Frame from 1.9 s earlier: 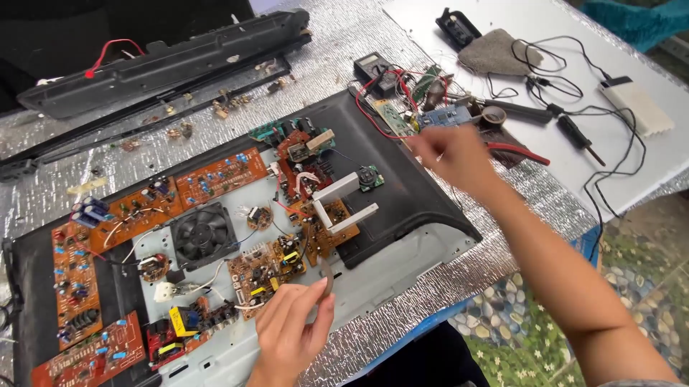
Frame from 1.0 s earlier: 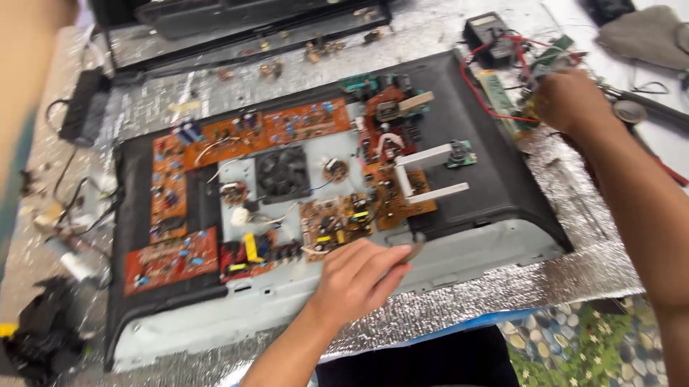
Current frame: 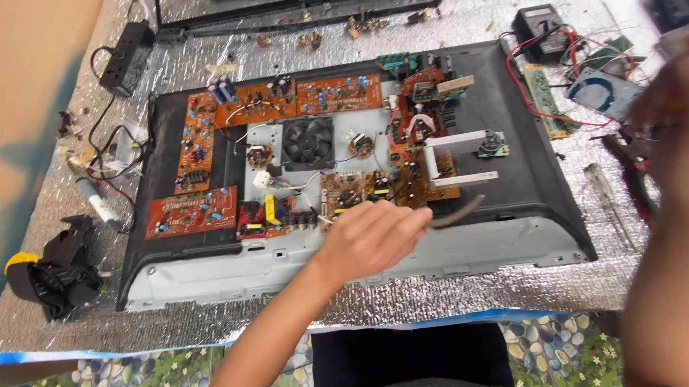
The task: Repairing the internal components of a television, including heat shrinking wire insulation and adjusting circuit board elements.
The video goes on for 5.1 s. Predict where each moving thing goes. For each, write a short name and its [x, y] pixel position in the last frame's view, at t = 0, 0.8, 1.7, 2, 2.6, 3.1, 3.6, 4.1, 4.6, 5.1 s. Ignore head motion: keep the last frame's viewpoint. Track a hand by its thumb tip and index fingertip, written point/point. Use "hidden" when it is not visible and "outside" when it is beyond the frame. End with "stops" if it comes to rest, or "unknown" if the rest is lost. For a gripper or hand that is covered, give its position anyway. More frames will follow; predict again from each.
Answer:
translucent hot glue stick: [456, 213] [528, 67] [516, 61] [518, 62] [517, 62] [513, 63] [505, 62] stops
yellow lighter: hidden [542, 108] [530, 107] [521, 109] [518, 110] [518, 112] [512, 117] [507, 117] stops
left hand: [423, 221]/[432, 207] [491, 72]/[498, 82] [472, 68]/[479, 67] [479, 71]/[483, 71] [474, 68]/[479, 70] [471, 68]/[478, 69] [463, 62]/[468, 68] [462, 62]/[461, 78] [463, 64]/[462, 80] [467, 63]/[474, 69]

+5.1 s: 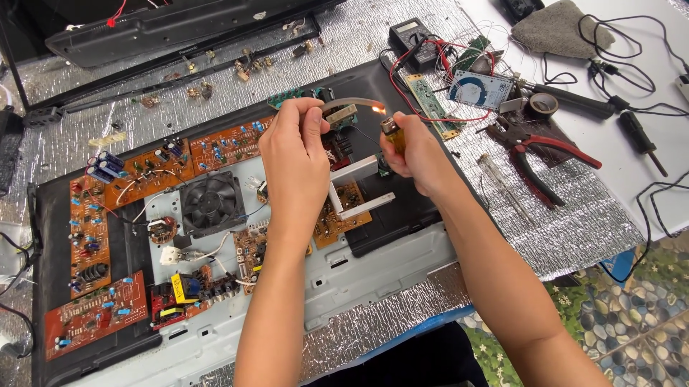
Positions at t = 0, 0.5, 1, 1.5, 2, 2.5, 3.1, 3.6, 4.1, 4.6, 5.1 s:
translucent hot glue stick: [350, 101] [350, 97] [339, 103] [269, 190] [277, 155] [285, 136] [265, 159] [249, 203] [231, 212] [223, 220] [221, 224]
yellow lighter: [393, 135] [419, 130] [470, 163] hidden hidden hidden hidden [442, 184] stops
black cooling fan: [212, 204] [212, 204] [212, 204] [212, 204] [212, 204] [203, 206] [203, 204] [211, 210] [219, 216] [216, 219] [215, 221]
left hand: [311, 107]/[325, 109] [309, 106]/[320, 108] [304, 114]/[309, 117] [263, 219]/[246, 208] [177, 247]/[175, 242] [223, 239]/[225, 240] [220, 229]/[215, 230] [218, 227]/[221, 228] [224, 224]/[228, 221] stops
right hand: [397, 115]/[393, 153] [433, 95]/[409, 130] [480, 155]/[479, 144] [290, 183]/[270, 170] [284, 146]/[280, 139] [299, 127]/[296, 116] [279, 154]/[270, 146] [262, 197]/[255, 190] [244, 204]/[241, 199] [239, 214]/[232, 211] [235, 216]/[230, 215]

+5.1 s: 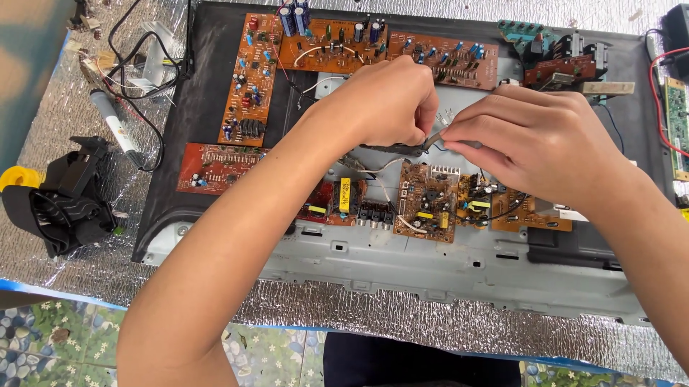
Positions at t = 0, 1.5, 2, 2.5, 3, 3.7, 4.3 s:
translucent hot glue stick: [434, 140] hidden [432, 123] [422, 112] [422, 104] [425, 105] [429, 100]
left hand: [410, 137]/[417, 135] [391, 225]/[393, 203] [475, 200]/[441, 161] [471, 187]/[437, 136] [475, 189]/[438, 147] [480, 201]/[449, 165] [461, 178]/[433, 150]
right hand: [456, 139]/[457, 136] [450, 138]/[441, 133] [433, 131]/[452, 120] [423, 137]/[458, 120] [425, 130]/[457, 115] [427, 129]/[459, 118] [425, 124]/[462, 116]

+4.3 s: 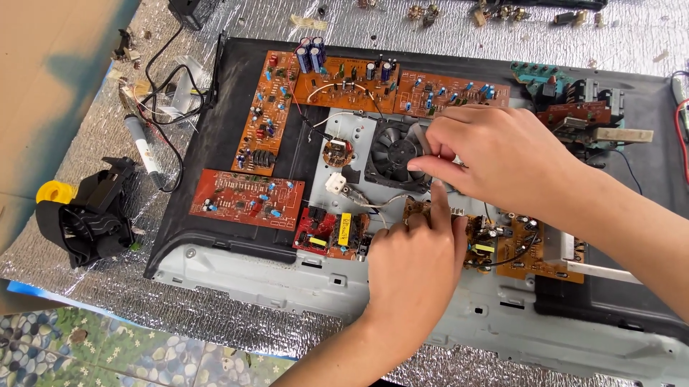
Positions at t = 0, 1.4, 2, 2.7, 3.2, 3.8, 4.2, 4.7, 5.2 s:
translucent hot glue stick: [423, 141] [428, 141] [430, 144] [431, 146] [437, 147] [443, 149] stops
left hand: [454, 218]/[427, 188] [467, 224]/[430, 187] [480, 237]/[434, 198] [342, 213]/[358, 186] [349, 186]/[380, 173] [346, 172]/[362, 176] [338, 176]/[345, 167] [353, 185]/[346, 186] [362, 183]/[344, 196]
right hand: [419, 164]/[455, 158] [424, 165]/[457, 159] [426, 167]/[456, 160] [428, 168]/[458, 162] [431, 167]/[462, 161] stops

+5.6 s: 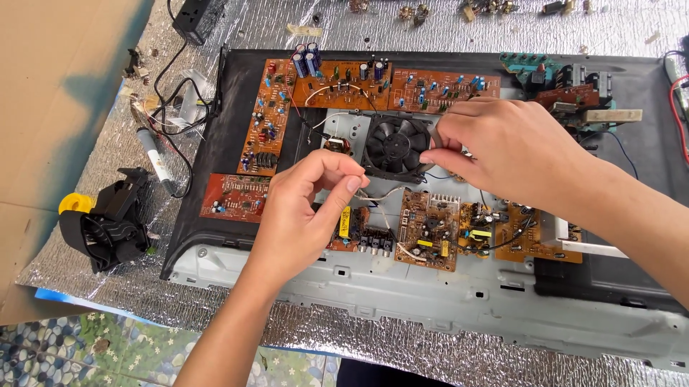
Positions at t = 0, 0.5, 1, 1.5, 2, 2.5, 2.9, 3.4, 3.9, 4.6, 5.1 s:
translucent hot glue stick: [436, 138] [435, 136] [442, 143] [427, 130] [424, 124] [419, 138] [426, 134] [429, 124] [431, 154] [426, 160] [432, 153]
left hand: [359, 184]/[360, 179] [378, 182]/[352, 181] [395, 173]/[397, 167] [398, 173]/[401, 159] [395, 172]/[399, 163] [396, 170]/[400, 162] [397, 172]/[403, 159] [397, 173]/[402, 159] [396, 172]/[401, 159] [420, 179]/[406, 150] [417, 177]/[406, 150]
right hand: [431, 155]/[458, 147] [428, 156]/[457, 148] [439, 168]/[450, 160] [421, 162]/[442, 156] [426, 154]/[449, 150] [428, 160]/[440, 156] [431, 152]/[447, 147] [439, 141]/[458, 148] [444, 157]/[450, 146] [439, 163]/[453, 152] [442, 156]/[453, 145]

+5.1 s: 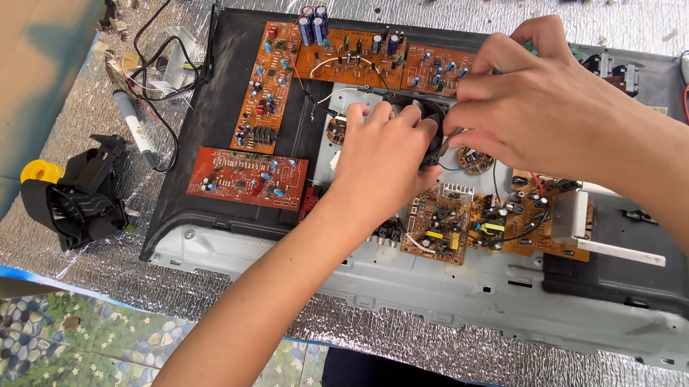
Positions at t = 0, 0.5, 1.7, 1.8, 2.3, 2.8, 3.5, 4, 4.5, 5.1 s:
translucent hot glue stick: [449, 140] [461, 116] [443, 137] [458, 118] [440, 150] [443, 150] [470, 112] hidden hidden hidden
right hand: [461, 143]/[473, 133] [476, 117]/[479, 110] [458, 130]/[472, 124] [466, 118]/[479, 113] [451, 152]/[464, 143] [464, 143]/[469, 143] [477, 116]/[485, 116] [497, 156]/[462, 154] [489, 159]/[455, 163] [488, 166]/[459, 165]

